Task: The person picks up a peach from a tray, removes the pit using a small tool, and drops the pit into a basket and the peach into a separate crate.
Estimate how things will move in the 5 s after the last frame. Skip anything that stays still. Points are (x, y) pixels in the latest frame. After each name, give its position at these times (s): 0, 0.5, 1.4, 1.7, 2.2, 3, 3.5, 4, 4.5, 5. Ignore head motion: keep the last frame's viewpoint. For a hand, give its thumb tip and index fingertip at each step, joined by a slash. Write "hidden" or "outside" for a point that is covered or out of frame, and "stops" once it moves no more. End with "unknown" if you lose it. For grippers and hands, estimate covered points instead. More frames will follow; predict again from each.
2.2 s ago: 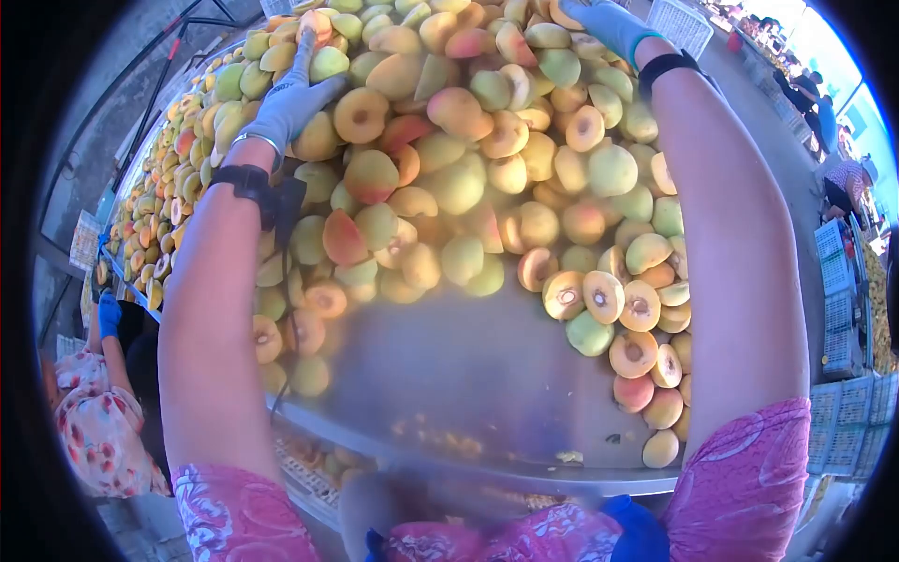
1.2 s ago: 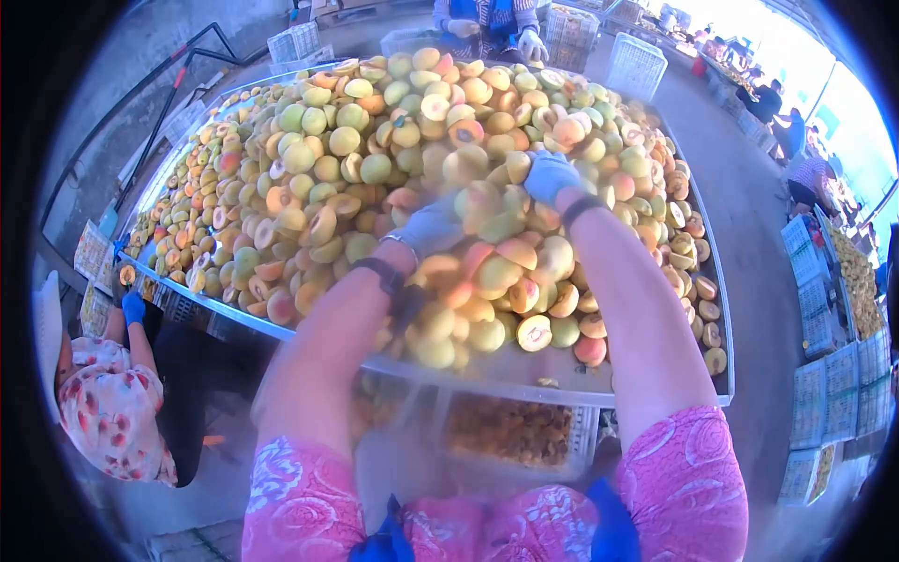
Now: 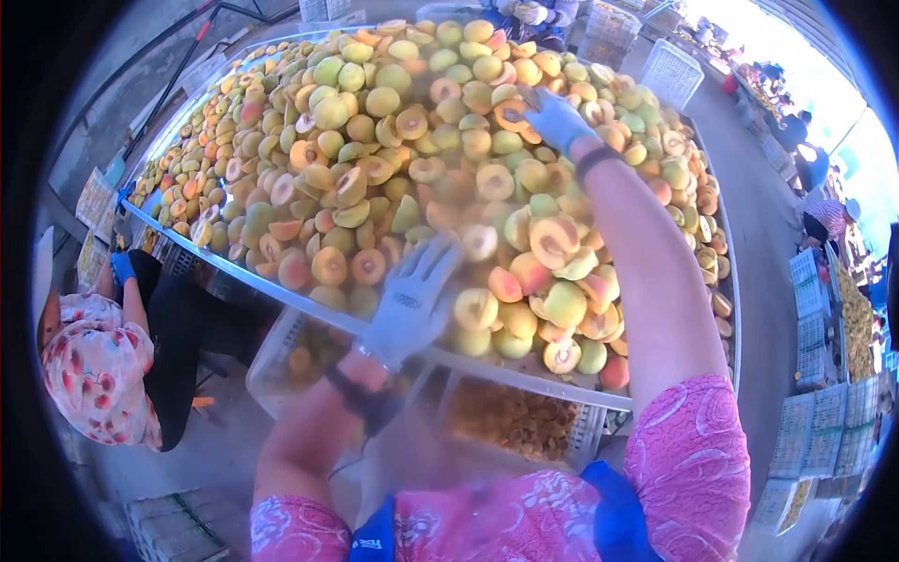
small metal pitting tool: hidden hidden (572, 454) (571, 498) (559, 473) (550, 485) (550, 499) (541, 495) (541, 508) (545, 513)
orange-red peach half: (513, 114) (531, 143) outside (536, 551) outside (572, 556) (575, 559) (564, 551) (568, 552) (573, 557)
left hand: (448, 288)/(457, 246) (445, 285)/(462, 234) (524, 468)/(547, 452) (529, 452)/(533, 432) (529, 468)/(561, 449) (529, 456)/(565, 457) (536, 467)/(560, 456) (532, 456)/(559, 456) (542, 461)/(558, 465) (555, 458)/(571, 477)
right hand: (520, 116)/(532, 98) (526, 147)/(533, 130) (556, 477)/(571, 441) (568, 517)/(561, 504) (552, 500)/(553, 470) (547, 507)/(544, 476) (544, 517)/(530, 506) (539, 507)/(525, 500) (543, 514)/(525, 516) (555, 514)/(539, 532)

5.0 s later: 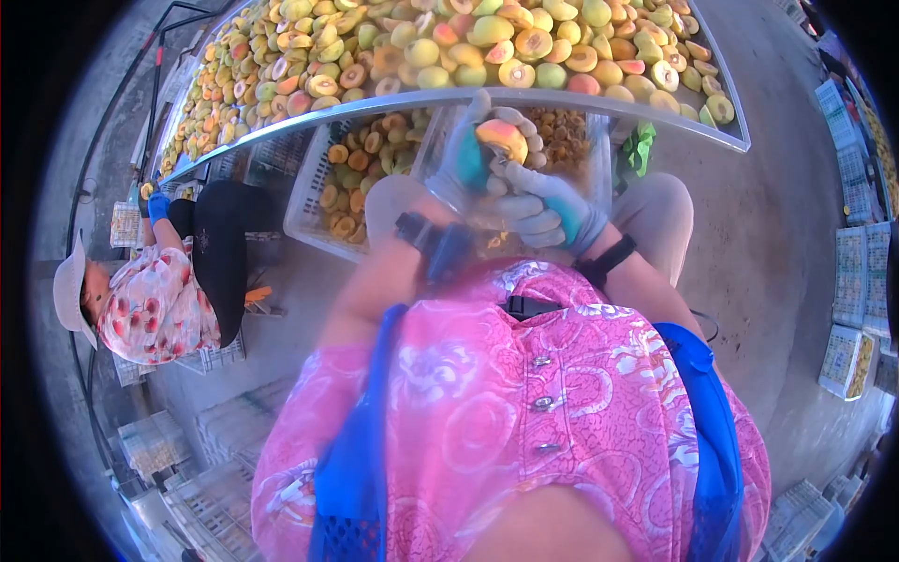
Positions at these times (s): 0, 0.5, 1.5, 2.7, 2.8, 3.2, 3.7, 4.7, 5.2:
small metal pitting tool: (500, 159) (499, 149) (517, 153) (507, 157) (508, 157) (504, 160) (508, 155) (500, 109) (499, 130)
orange-red peach half: (501, 140) (471, 119) hidden hidden hidden hidden hidden hidden hidden
yellow-red peach half: hidden hidden outside outside outside outside (447, 1) (495, 105) (490, 115)
left hand: (487, 96)/(523, 126) (439, 89)/(475, 98) (429, 61)/(411, 37) (409, 42)/(392, 32) (398, 29)/(388, 23) (416, 16)/(404, 4) (454, 7)/outside (479, 96)/(494, 84) (459, 95)/(477, 95)
right hand: (516, 165)/(505, 190) (499, 162)/(499, 158) (514, 165)/(521, 161) (505, 169)/(510, 166) (504, 169)/(509, 166) (503, 172)/(506, 168) (504, 173)/(506, 170) (503, 117)/(505, 141) (496, 141)/(495, 142)

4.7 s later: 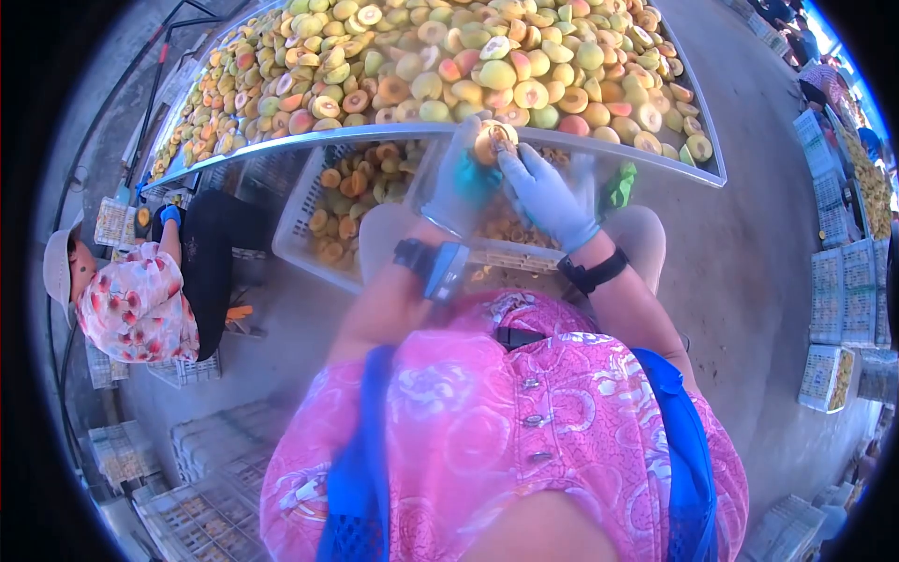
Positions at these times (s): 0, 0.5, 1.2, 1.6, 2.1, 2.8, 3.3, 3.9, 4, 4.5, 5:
small metal pitting tool: (501, 146) (498, 165) (497, 178) (501, 184) (502, 188) (498, 199) (491, 214) (501, 182) (514, 171) (506, 185) (485, 177)
yellow-red peach half: (493, 142) (489, 151) (492, 159) (495, 162) (497, 167) (498, 176) (501, 196) (479, 170) (459, 165) hidden hidden
peach pit: (496, 140) (491, 155) (495, 169) hidden hidden hidden hidden (499, 174) (515, 162) hidden hidden
left hand: (482, 132)/(495, 122) (464, 130)/(480, 131) (460, 124)/(498, 145) (466, 127)/(499, 145) (472, 128)/(504, 147) (494, 132)/(516, 170) (517, 168)/(515, 195) (460, 144)/(485, 149) (427, 139)/(453, 137) (412, 114)/(392, 99) (406, 105)/(395, 97)
right hand: (505, 153)/(503, 176) (495, 176)/(493, 177) (495, 190)/(487, 191) (498, 194)/(490, 206) (500, 196)/(492, 213) (498, 208)/(493, 225) (490, 215)/(489, 236) (513, 188)/(500, 211) (525, 179)/(513, 196) (512, 184)/(502, 204) (489, 185)/(485, 201)

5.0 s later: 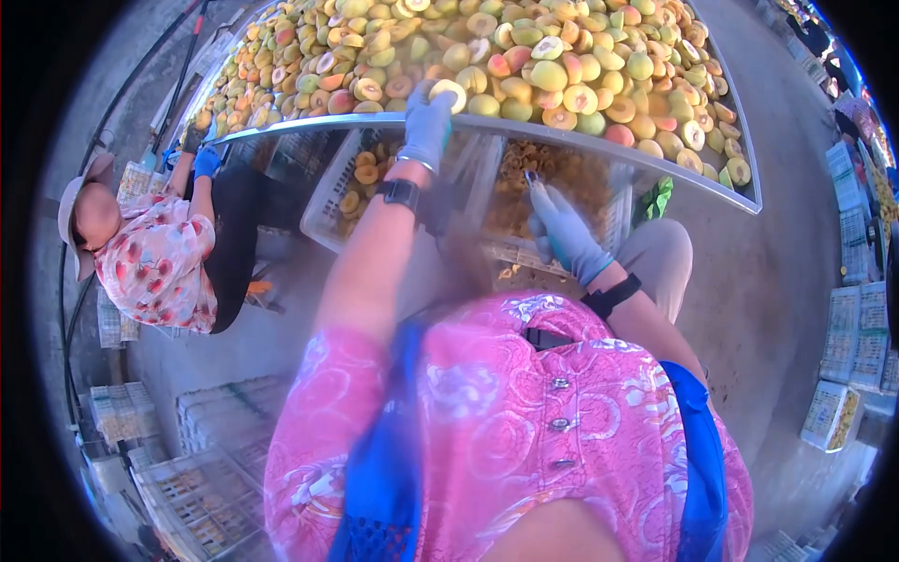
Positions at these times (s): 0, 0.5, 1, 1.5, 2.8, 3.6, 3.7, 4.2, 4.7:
small metal pitting tool: (532, 178) (525, 171) (533, 178) (530, 201) (536, 165) (527, 178) (527, 179) (529, 160) (532, 168)
pale yellow peach half: (447, 96) (509, 157) (526, 163) (533, 186) hidden hidden hidden hidden hidden
yellow peach half: hidden hidden hidden hidden hidden (438, 105) (433, 108) (510, 147) (524, 164)
left hand: (455, 96)/(444, 86) (486, 136)/(513, 131) (498, 135)/(532, 142) (521, 138)/(546, 180) (472, 93)/(483, 70) (440, 118)/(448, 94) (440, 114)/(445, 97) (486, 131)/(515, 128) (505, 151)/(533, 141)
right hand: (536, 187)/(529, 202) (526, 184)/(523, 194) (529, 189)/(526, 189) (539, 205)/(532, 225) (548, 176)/(533, 189) (537, 186)/(518, 206) (534, 186)/(519, 206) (531, 175)/(519, 184) (535, 179)/(523, 190)

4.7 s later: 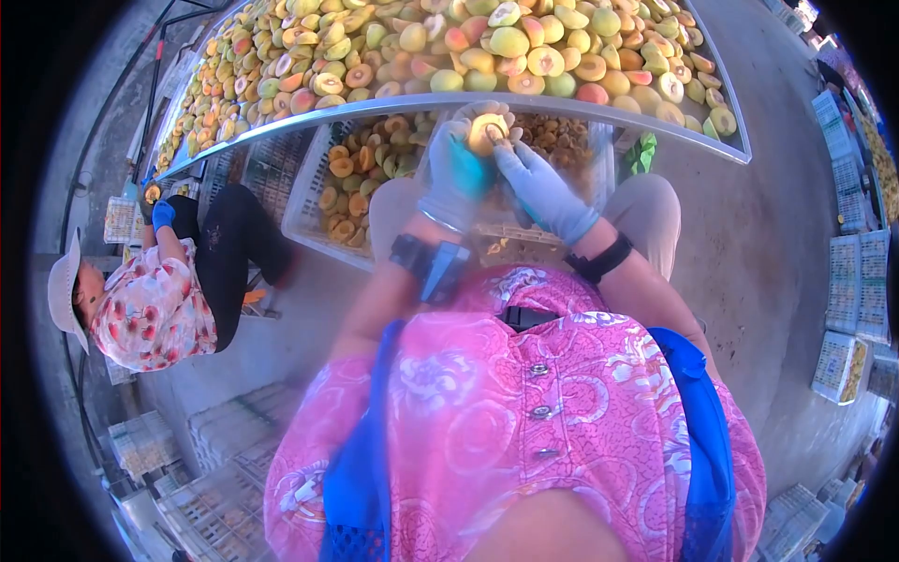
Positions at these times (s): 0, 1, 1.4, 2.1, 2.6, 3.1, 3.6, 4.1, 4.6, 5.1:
small metal pitting tool: (496, 136) (492, 160) (506, 139) (501, 143) (494, 127) (505, 137) (501, 154) (499, 154) (500, 164) (499, 170)
yellow peach half: (487, 133) (497, 148) (435, 126) hidden hidden hidden hidden hidden hidden hidden
yellow-orange peach half: hidden hidden hidden (421, 66) (468, 113) (495, 127) (494, 142) (492, 143) (499, 148) (501, 155)
left hand: (465, 122)/(494, 108) (466, 100)/(501, 138) (406, 92)/(435, 96) (421, 63)/(405, 64) (456, 104)/(478, 98) (465, 110)/(496, 109) (466, 112)/(497, 123) (467, 113)/(501, 123) (478, 101)/(510, 138) (489, 108)/(515, 147)
right hand: (500, 147)/(490, 160) (508, 164)/(499, 192) (527, 149)/(512, 172) (514, 150)/(498, 173) (498, 140)/(491, 159) (505, 150)/(510, 152) (497, 170)/(510, 165) (494, 167)/(496, 165) (503, 170)/(495, 191) (503, 174)/(492, 194)

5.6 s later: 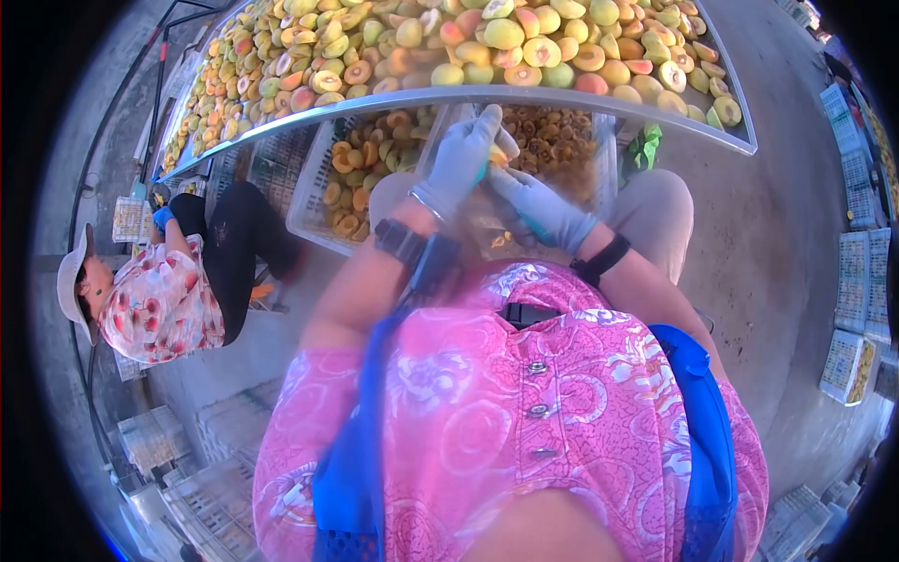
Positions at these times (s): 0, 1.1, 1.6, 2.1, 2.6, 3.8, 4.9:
small metal pitting tool: (492, 167) (480, 157) (462, 142) (521, 121) (564, 125) (561, 113) (557, 126)
yellow-orange peach half: (497, 155) (439, 142) hidden hidden hidden hidden hidden
small yellow peach scrap: hidden (475, 153) (447, 129) (485, 134) hidden hidden hidden
yellow-green peach half: hidden hidden hidden hidden (501, 5) (546, 104) (555, 112)
left hand: (493, 111)/(505, 145) (412, 118)/(443, 124) (426, 125)/(439, 119) (473, 131)/(473, 121) (537, 44)/(502, 8) (520, 79)/(549, 82) (536, 71)/(559, 92)
right hand: (493, 172)/(490, 194) (496, 165)/(486, 191) (462, 155)/(474, 141) (527, 144)/(536, 126) (558, 147)/(566, 132) (565, 123)/(551, 130) (563, 138)/(549, 156)

